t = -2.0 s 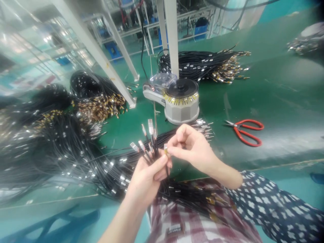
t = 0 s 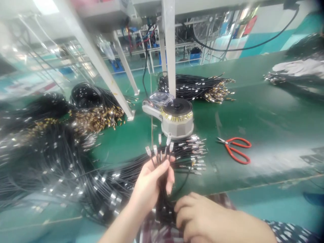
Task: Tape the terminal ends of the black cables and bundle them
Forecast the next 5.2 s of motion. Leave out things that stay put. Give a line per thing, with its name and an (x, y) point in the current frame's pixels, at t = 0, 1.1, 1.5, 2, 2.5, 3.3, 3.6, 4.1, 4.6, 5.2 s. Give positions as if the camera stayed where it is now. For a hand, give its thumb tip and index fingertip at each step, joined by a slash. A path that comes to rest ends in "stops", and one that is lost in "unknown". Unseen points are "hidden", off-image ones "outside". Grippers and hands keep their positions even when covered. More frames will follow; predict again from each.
bunch of black cables with silver connectors: (162, 170) (153, 170) (154, 177) (161, 177) (161, 177) (155, 173) (151, 167) (153, 167) (152, 169) (151, 171)
left hand: (171, 159)/(175, 162) (163, 159)/(163, 160) (176, 171)/(171, 179) (177, 168)/(172, 175) (178, 171)/(173, 174) (175, 168)/(168, 170) (171, 164)/(165, 169) (173, 165)/(167, 170) (173, 166)/(167, 172) (171, 168)/(166, 175)
right hand: outside (171, 151)/(172, 156) (172, 155)/(172, 161) (175, 160)/(181, 164) (175, 158)/(178, 164) (164, 157)/(170, 163) (192, 112)/(193, 114) (189, 113)/(190, 117) (187, 114)/(189, 114) (186, 116)/(189, 112)

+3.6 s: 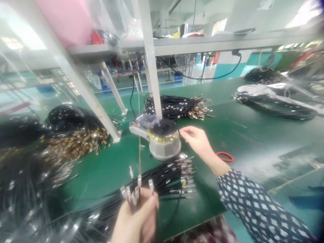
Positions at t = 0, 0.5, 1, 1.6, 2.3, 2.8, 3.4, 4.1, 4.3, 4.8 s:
bunch of black cables with silver connectors: (137, 201) (139, 201) (138, 204) (136, 208) (140, 214) (141, 216) (141, 218) (139, 215) (138, 214) (140, 212)
small yellow tape piece: hidden hidden hidden (174, 132) (166, 192) (162, 195) (160, 195) (156, 197) stops
left hand: (159, 195)/(153, 201) (161, 196)/(155, 201) (161, 197)/(155, 205) (158, 201)/(155, 210) (163, 204)/(157, 193) (164, 206)/(159, 195) (163, 203)/(158, 193) (160, 203)/(153, 207) (159, 201)/(154, 207) (160, 200)/(158, 206)
right hand: (177, 134)/(178, 135) (174, 134)/(176, 138) (173, 135)/(175, 135) (172, 138)/(174, 133) (167, 194)/(171, 199) (164, 198)/(168, 203) (163, 195)/(166, 201) (161, 187)/(157, 196) (159, 194)/(159, 196) (157, 196)/(161, 206)

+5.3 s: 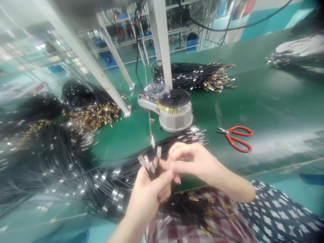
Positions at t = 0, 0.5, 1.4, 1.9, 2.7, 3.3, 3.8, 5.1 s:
bunch of black cables with silver connectors: (154, 174) (156, 173) (155, 174) (155, 175) (154, 176) (149, 173) (149, 173) (159, 180)
small yellow tape piece: hidden hidden (176, 157) (172, 159) (171, 160) (166, 158) (165, 159) (174, 191)
left hand: (174, 169)/(172, 174) (170, 161)/(175, 167) (174, 166)/(167, 154) (174, 166)/(172, 155) (175, 167)/(172, 154) (169, 163)/(168, 152) (168, 164)/(166, 160) (174, 194)/(175, 199)
right hand: (167, 168)/(171, 170) (166, 152)/(172, 159) (176, 157)/(181, 148) (175, 159)/(179, 152) (174, 159)/(180, 153) (172, 148)/(173, 148) (170, 155)/(170, 160) (175, 197)/(173, 195)

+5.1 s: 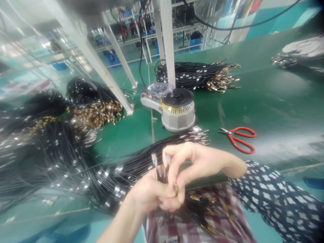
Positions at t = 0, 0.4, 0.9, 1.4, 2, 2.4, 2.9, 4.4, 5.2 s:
bunch of black cables with silver connectors: (162, 178) (162, 173) (166, 170) (164, 173) (164, 167) (165, 169) stops
small yellow tape piece: (177, 189) (181, 177) (195, 157) hidden hidden hidden hidden hidden hidden
small yellow tape piece: hidden hidden hidden hidden (187, 150) (184, 156) (184, 156) (184, 157) (183, 159)
left hand: (176, 192)/(177, 197) (180, 178)/(184, 186) (185, 168)/(184, 160) (183, 163)/(184, 168) (184, 160)/(177, 162) (187, 164)/(180, 166) stops
right hand: (177, 195)/(175, 193) (174, 164)/(175, 175) (187, 135)/(183, 139) (178, 155)/(181, 162) (189, 149)/(190, 142) (187, 157)/(189, 150) (186, 158)/(188, 151) (190, 158)/(189, 159) (186, 156)/(183, 153)

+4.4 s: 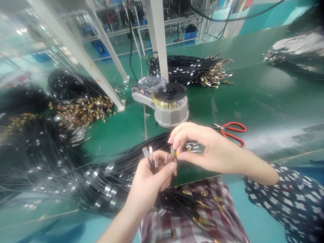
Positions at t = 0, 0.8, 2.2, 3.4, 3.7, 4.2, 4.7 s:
left hand: (178, 162)/(171, 163) (178, 162)/(172, 164) (176, 156)/(170, 160) (178, 158)/(175, 148) (178, 159)/(175, 149) (179, 159)/(174, 149) (173, 150)/(175, 149)
right hand: (181, 155)/(180, 156) (178, 153)/(174, 150) (184, 145)/(180, 145) (179, 154)/(184, 157) (179, 154)/(185, 158) (177, 152)/(183, 157) (177, 151)/(183, 156)

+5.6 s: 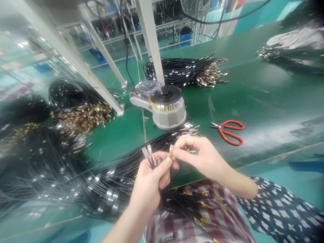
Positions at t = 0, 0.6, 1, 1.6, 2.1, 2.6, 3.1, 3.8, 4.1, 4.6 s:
bunch of black cables with silver connectors: (154, 165) (154, 166) (158, 168) (153, 169) (146, 167) (147, 163) (146, 164) (143, 165) (147, 165) (146, 165)
small yellow tape piece: hidden hidden hidden hidden hidden hidden (169, 111) (169, 147) (170, 162) (164, 159)
left hand: (174, 157)/(172, 163) (175, 160)/(171, 165) (180, 166)/(180, 171) (174, 165)/(170, 164) (159, 156)/(162, 156) (163, 155)/(158, 161) (162, 155)/(159, 161) (159, 154)/(157, 158) (164, 156)/(163, 156) (163, 155)/(162, 161)
right hand: (173, 151)/(177, 159) (173, 155)/(179, 161) (178, 152)/(181, 157) (167, 156)/(170, 158) (179, 179)/(181, 189) (171, 108)/(173, 114) (168, 104)/(172, 107) (165, 141)/(171, 147) (164, 154)/(174, 166) (165, 159)/(165, 157)

